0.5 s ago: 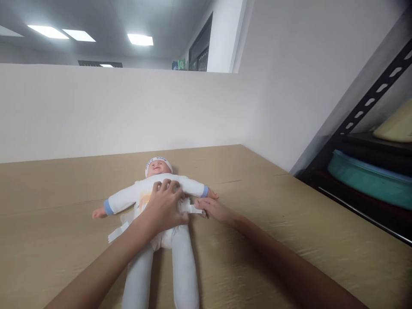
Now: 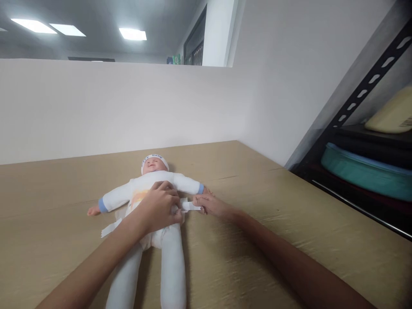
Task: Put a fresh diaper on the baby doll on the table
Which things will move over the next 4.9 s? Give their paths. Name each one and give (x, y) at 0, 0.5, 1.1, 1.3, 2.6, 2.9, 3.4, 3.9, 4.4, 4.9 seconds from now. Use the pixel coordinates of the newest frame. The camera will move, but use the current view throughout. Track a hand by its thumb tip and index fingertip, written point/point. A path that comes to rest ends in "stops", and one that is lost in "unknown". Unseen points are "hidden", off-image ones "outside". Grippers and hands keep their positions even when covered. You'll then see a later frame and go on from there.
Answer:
white disposable diaper: (153, 221) (153, 221) (149, 221) (149, 221) (150, 219) (149, 218) (142, 221) (146, 222) (145, 220) (148, 218)
left hand: (179, 212)/(181, 212) (178, 213)/(183, 198) (168, 198)/(168, 166) (166, 200)/(165, 163) (150, 186)/(155, 165) (120, 195)/(122, 194) (117, 219)/(105, 227) (113, 209)/(104, 228) (128, 196)/(116, 214) (128, 195)/(117, 213)

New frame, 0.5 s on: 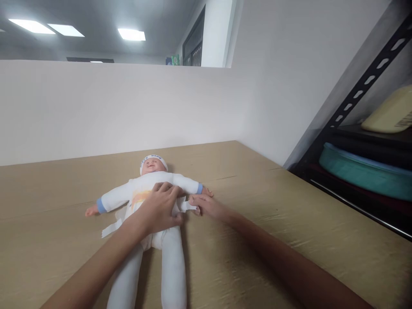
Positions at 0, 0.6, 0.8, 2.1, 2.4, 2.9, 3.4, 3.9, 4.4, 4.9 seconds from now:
white disposable diaper: (153, 221) (149, 222) (149, 222) (150, 220) (149, 219) (141, 222) (146, 223) (145, 221) (148, 219) (148, 220)
left hand: (178, 214)/(182, 198) (167, 198)/(168, 167) (166, 201)/(164, 164) (150, 187)/(155, 166) (120, 196)/(122, 195) (117, 220)/(105, 229) (113, 211)/(104, 230) (127, 197)/(115, 215) (128, 196)/(117, 214) (135, 194)/(126, 208)

